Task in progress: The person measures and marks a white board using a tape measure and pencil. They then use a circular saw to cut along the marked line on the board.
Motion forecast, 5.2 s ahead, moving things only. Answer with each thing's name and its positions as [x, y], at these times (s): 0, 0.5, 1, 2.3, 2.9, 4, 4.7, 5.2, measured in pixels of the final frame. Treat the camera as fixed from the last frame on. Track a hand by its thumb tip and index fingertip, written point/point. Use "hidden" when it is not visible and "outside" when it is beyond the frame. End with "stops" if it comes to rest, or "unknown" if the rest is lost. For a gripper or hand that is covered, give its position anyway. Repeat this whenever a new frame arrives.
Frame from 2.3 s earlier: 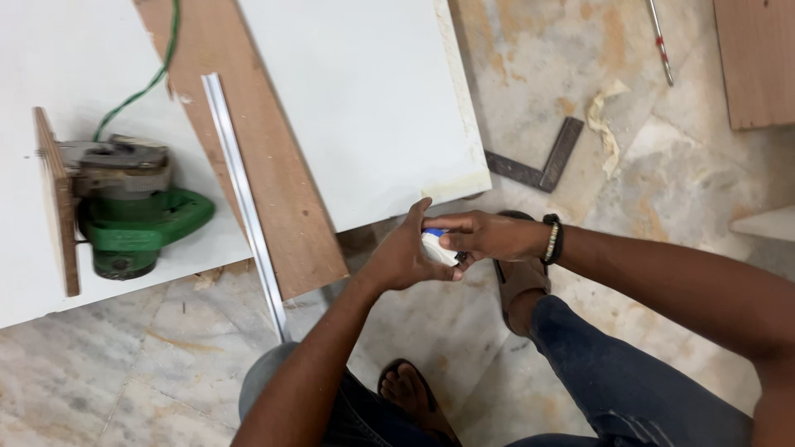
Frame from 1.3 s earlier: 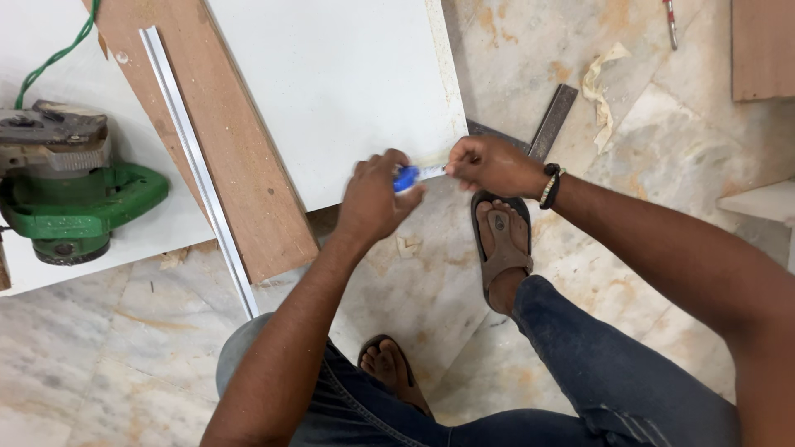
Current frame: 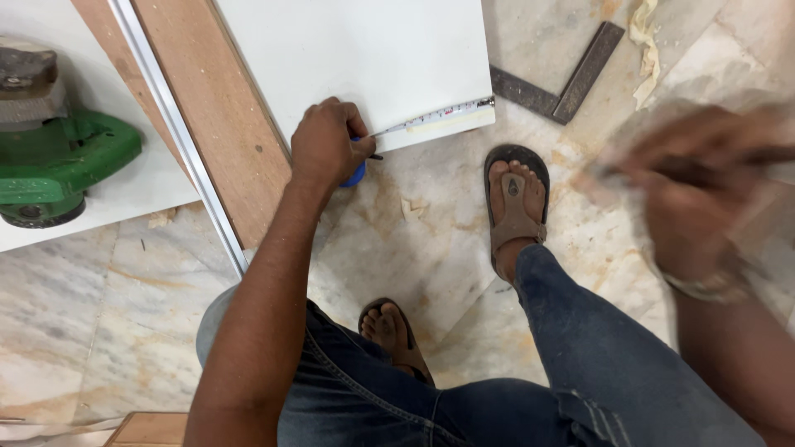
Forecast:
blue and white tape measure: [353, 173] [357, 175] [358, 176] [358, 177] [356, 179] [408, 288] hidden hidden
black pencil: [696, 164] [513, 129] [512, 129] [504, 127] [500, 126] [485, 217] hidden hidden
left hand: [371, 146]/[359, 142] [373, 150]/[359, 147] [374, 150]/[360, 148] [373, 149]/[360, 146] [372, 150]/[359, 147] [419, 249]/[422, 256] unknown
right hand: [530, 154]/[545, 145] [477, 128]/[483, 124] [476, 126]/[482, 123] [474, 127]/[474, 123] [470, 126]/[471, 124] [481, 228]/[484, 222] unknown

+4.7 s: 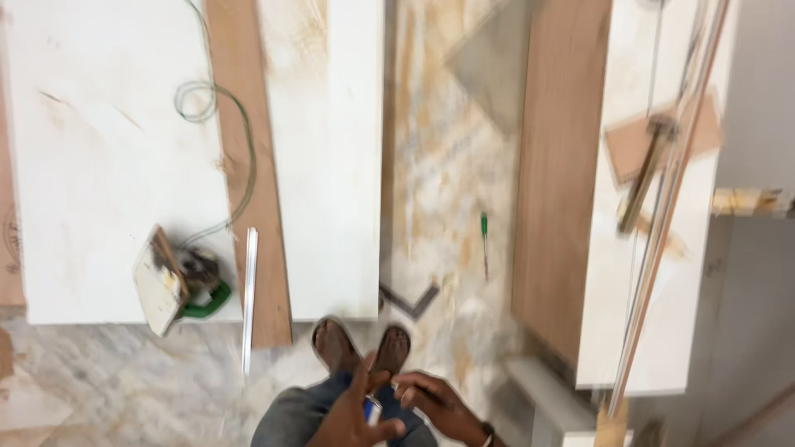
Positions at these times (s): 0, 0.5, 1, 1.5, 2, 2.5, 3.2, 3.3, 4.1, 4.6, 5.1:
blue and white tape measure: [371, 411] [246, 130] outside outside outside outside outside outside outside stops
black pencil: [422, 392] hidden hidden hidden hidden hidden outside outside outside outside outside
left hand: [391, 418]/[363, 356] [309, 128]/[258, 43] outside outside outside outside outside outside outside stops
right hand: [407, 389]/[395, 385] [441, 113]/[431, 110] unknown

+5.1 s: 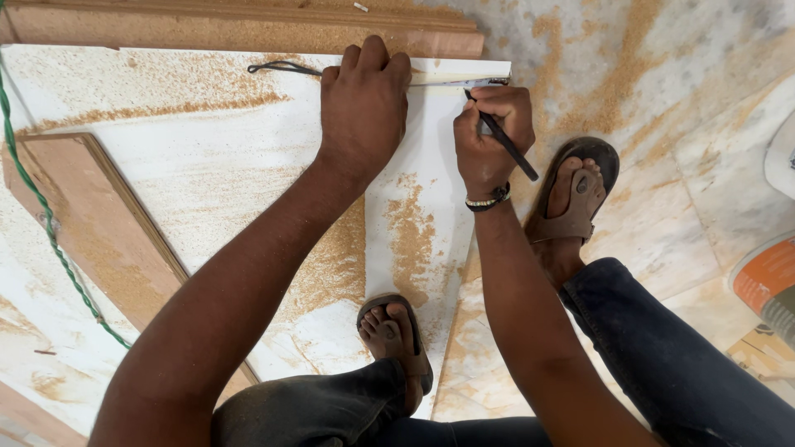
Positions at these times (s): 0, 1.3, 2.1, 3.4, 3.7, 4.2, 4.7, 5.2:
blue and white tape measure: [393, 86] [391, 85] [391, 83] outside outside outside outside outside
left hand: [397, 85]/[395, 74] [396, 80]/[394, 74] [396, 82]/[394, 76] outside outside outside outside outside

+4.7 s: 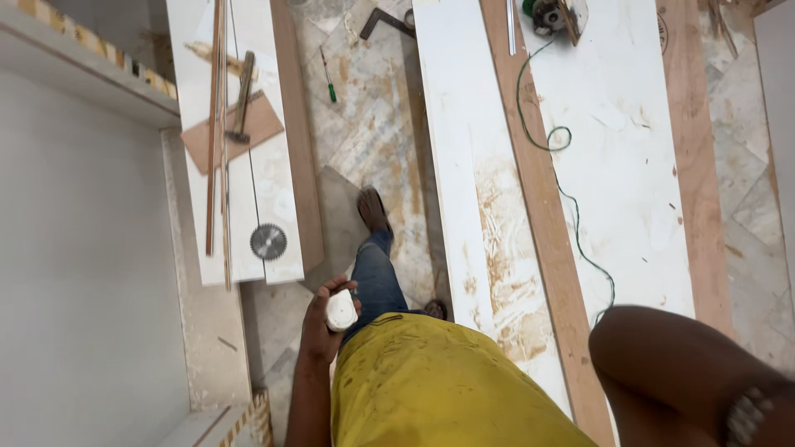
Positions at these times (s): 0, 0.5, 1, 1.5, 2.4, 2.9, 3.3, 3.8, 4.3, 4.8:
blue and white tape measure: [340, 310] [390, 19] outside outside outside outside outside outside outside outside
silver aluminium channel strip: [511, 25] [511, 25] [511, 25] [511, 25] [511, 25] [496, 14] [526, 4] outside outside outside
left hand: [320, 291]/[342, 280] [386, 7]/[391, 13] outside outside outside outside outside outside outside outside
right hand: [597, 236]/[610, 202] [378, 28]/[383, 17] outside outside outside outside outside [509, 2]/outside outside outside

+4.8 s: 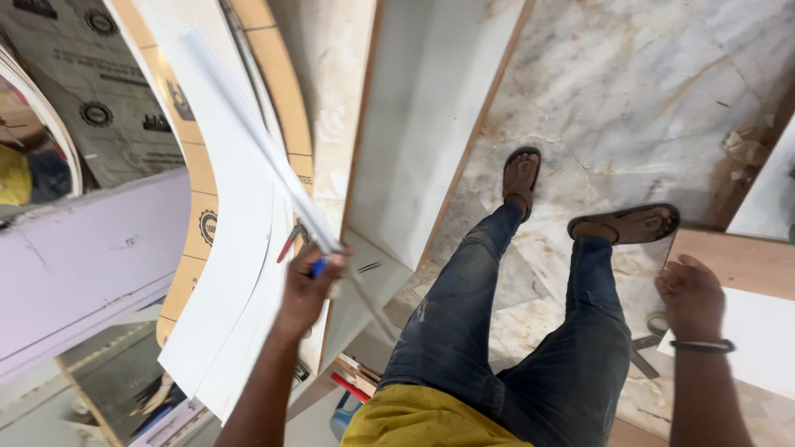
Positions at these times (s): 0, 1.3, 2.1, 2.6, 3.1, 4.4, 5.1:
blue and white tape measure: [322, 268] [586, 274] [730, 307] [717, 322] [744, 339] outside [786, 220]
green circular saw: hidden outside [598, 394] [586, 375] [603, 395] stops
long brown plywood plank: [739, 263] [739, 263] [739, 263] [739, 263] [739, 263] [739, 263] outside
left hand: [342, 260]/[350, 256] [602, 286]/[600, 274] [731, 317]/[749, 315] [729, 329]/[733, 330] [748, 347]/[769, 352] [793, 237]/outside [689, 285]/[683, 251]
right hand: [685, 269]/[675, 253] outside [567, 382]/[567, 378] [549, 361]/[549, 358] [575, 375]/[565, 368] [621, 288]/[617, 273] [656, 288]/[662, 273]

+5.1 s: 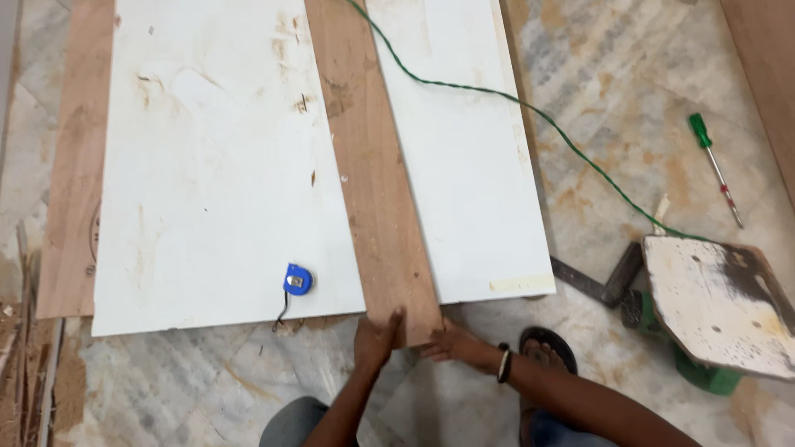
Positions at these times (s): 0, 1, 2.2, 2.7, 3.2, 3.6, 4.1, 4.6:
long brown plywood plank: [369, 168] [424, 212] [407, 190] [443, 191] [450, 176] [470, 186] stops
green twisted power cord: [515, 99] [515, 99] [560, 116] [500, 164] [552, 101] stops
left hand: [402, 311]/[386, 320] [458, 358]/[441, 348] [445, 360]/[423, 359] [482, 344]/[464, 339] [491, 327]/[476, 327] [517, 337]/[501, 333] [493, 331]/[476, 330] [489, 325]/[479, 324]
right hand: [430, 336]/[428, 323] [483, 305]/[473, 309] [565, 156]/[570, 152] [556, 285]/[563, 250] [528, 315]/[530, 316] [544, 318]/[540, 335] [529, 311]/[521, 329] [534, 329]/[518, 343]

